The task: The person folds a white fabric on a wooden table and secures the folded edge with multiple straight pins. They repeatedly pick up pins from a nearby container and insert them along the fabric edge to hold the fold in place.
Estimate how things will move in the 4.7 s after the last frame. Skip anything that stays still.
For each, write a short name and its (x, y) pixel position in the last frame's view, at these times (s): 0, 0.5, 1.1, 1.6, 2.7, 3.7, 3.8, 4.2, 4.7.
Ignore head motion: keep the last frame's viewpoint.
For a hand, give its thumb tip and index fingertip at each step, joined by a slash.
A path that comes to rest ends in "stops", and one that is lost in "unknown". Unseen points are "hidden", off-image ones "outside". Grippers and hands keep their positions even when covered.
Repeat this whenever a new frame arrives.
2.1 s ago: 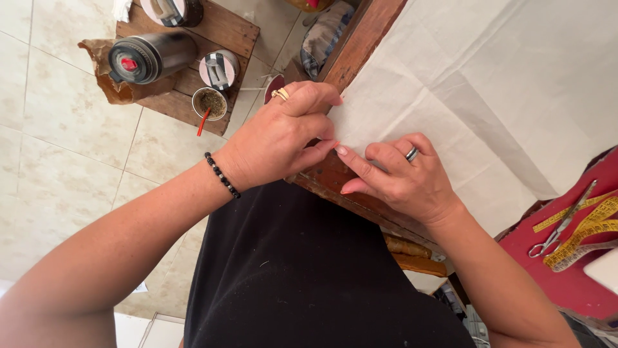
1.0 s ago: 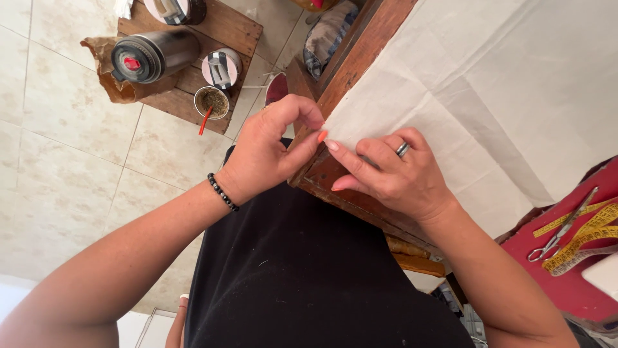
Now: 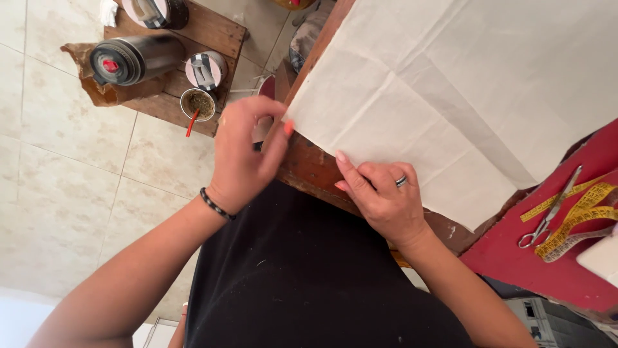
white fabric sheet: (454, 77) (469, 105) (449, 116) (449, 122) (443, 118) (456, 107) (456, 110) (441, 103) (438, 98)
left hand: (294, 125)/(287, 118) (352, 166)/(354, 157) (438, 246)/(461, 233) (458, 224)/(462, 218) (471, 217)/(465, 215) (464, 232)/(472, 236) (470, 256)/(479, 254) (434, 245)/(452, 238) (431, 240)/(450, 239)
right hand: (340, 181)/(341, 161) (439, 220)/(461, 210) (469, 223)/(476, 221) (464, 225)/(468, 225) (470, 226)/(476, 225) (470, 225)/(476, 228) (470, 225)/(475, 227) (471, 226)/(477, 229) (478, 230)/(481, 230)

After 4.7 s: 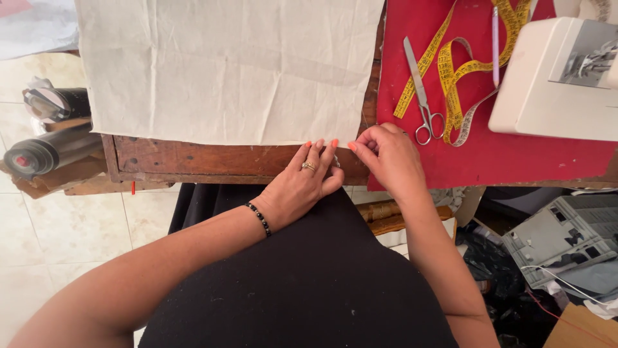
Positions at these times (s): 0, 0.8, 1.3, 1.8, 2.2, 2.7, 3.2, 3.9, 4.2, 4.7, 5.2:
white fabric sheet: (227, 53) outside outside outside outside outside outside outside outside outside outside
clear plastic pin container: hidden hidden hidden hidden hidden outside (429, 14) (423, 27) stops
left hand: (321, 179)/(332, 169) (323, 177)/(333, 166) (310, 177)/(322, 167) (300, 182)/(312, 165) (300, 170)/(309, 166) (293, 174)/(309, 162) stops
right hand: (353, 148)/(360, 148) (369, 162)/(368, 146) (481, 0)/outside outside outside outside (450, 13)/(446, 18) (423, 17)/(425, 19) (434, 15)/(437, 18) (419, 26)/(423, 16) (443, 3)/(443, 0)

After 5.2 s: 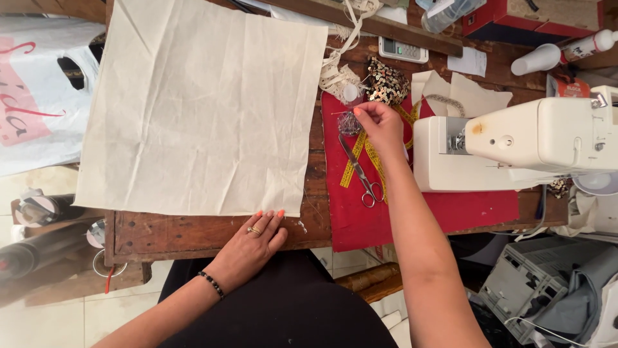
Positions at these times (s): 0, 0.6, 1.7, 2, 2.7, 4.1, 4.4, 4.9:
white fabric sheet: (203, 104) (201, 113) (201, 158) (203, 166) (201, 167) (202, 163) (204, 161) (205, 154)
straight pin: (355, 110) (356, 135) (270, 256) (273, 263) (276, 263) (278, 264) (278, 262) hidden
left hand: (269, 242)/(281, 232) (273, 244)/(283, 231) (257, 270)/(256, 264) (269, 259)/(270, 266) (272, 258)/(272, 265) (273, 259)/(274, 269) (274, 259)/(275, 269) (280, 246)/(284, 250)
right hand: (355, 113)/(355, 112) (361, 136)/(360, 135) (278, 258)/(277, 256) (279, 265)/(279, 261) (286, 266)/(285, 262) (282, 263)/(283, 260) (282, 261)/(289, 253) (307, 224)/(309, 226)

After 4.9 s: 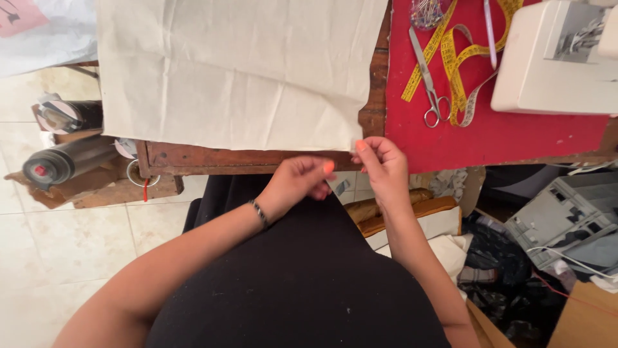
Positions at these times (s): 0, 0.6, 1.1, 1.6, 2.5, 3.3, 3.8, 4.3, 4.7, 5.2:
white fabric sheet: (237, 48) (248, 56) (253, 50) (252, 54) stops
left hand: (329, 167)/(331, 171) (270, 182)/(270, 134) (299, 162)/(299, 159) (304, 149)/(299, 150) (307, 146)/(294, 140) (304, 145)/(295, 127) (286, 154)/(280, 150) (276, 150)/(268, 149) (276, 147)/(263, 145) (275, 141)/(263, 137)
right hand: (358, 144)/(359, 145) (358, 145)/(376, 139) (320, 156)/(320, 151) (320, 152)/(323, 149) (321, 148)/(329, 147) (317, 140)/(316, 133) (301, 150)/(304, 142) (294, 154)/(293, 148) (293, 151)/(297, 150) (292, 149)/(300, 147)

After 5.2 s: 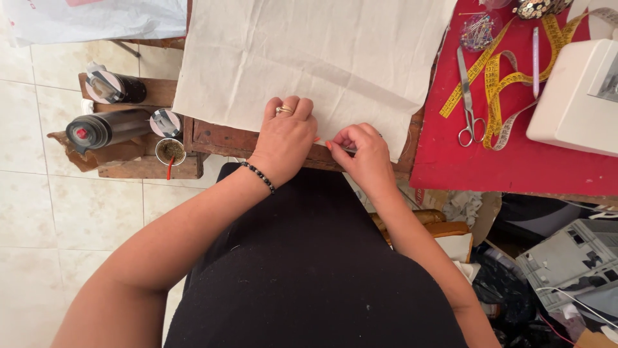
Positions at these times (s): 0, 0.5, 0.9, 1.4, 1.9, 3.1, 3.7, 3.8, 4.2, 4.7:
white fabric sheet: (309, 53) (309, 53) (307, 51) (306, 54) (313, 25) (311, 35) (307, 50) (305, 50) (304, 51) (304, 55)
straight pin: hidden hidden hidden hidden hidden hidden (343, 162) (339, 162) (333, 158) (329, 158)
left hand: (314, 136)/(303, 130) (322, 172)/(330, 147) (327, 180)/(332, 146) (325, 180)/(332, 147) (322, 174)/(333, 148) (313, 165)/(331, 147) stops
right hand: (329, 145)/(337, 145) (336, 147)/(341, 145) (344, 145)/(349, 143) (367, 162)/(358, 154) (370, 165)/(364, 154) (426, 104)/(428, 107) (358, 159)/(355, 156) (358, 158)/(355, 155) (354, 159)/(350, 155) (350, 157)/(346, 154)

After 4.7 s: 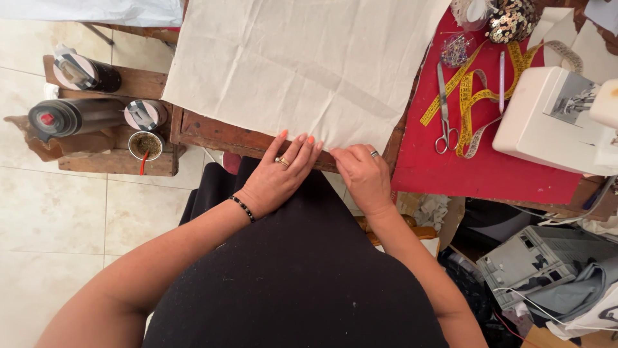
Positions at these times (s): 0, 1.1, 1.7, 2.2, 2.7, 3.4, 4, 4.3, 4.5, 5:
white fabric sheet: (299, 53) (305, 47) (308, 47) (305, 38) (322, 29) (319, 34) (314, 33) (315, 25) (314, 29) (316, 30)
straight pin: (326, 150) (326, 147) (343, 145) (359, 143) (359, 143) hidden hidden hidden hidden hidden
left hand: (304, 163)/(319, 146) (305, 170)/(322, 157) (307, 172)/(324, 161) (294, 166)/(307, 158) (316, 164)/(333, 154) (260, 134)/(255, 128) (253, 119)/(244, 119) (282, 174)/(297, 150) (276, 174)/(284, 136) (236, 167)/(234, 126)
right hand: (338, 155)/(334, 152) (333, 150)/(334, 150) (328, 156)/(341, 145) (359, 166)/(358, 160) (379, 152)/(380, 146) (299, 136)/(301, 132) (295, 133)/(304, 131) stops

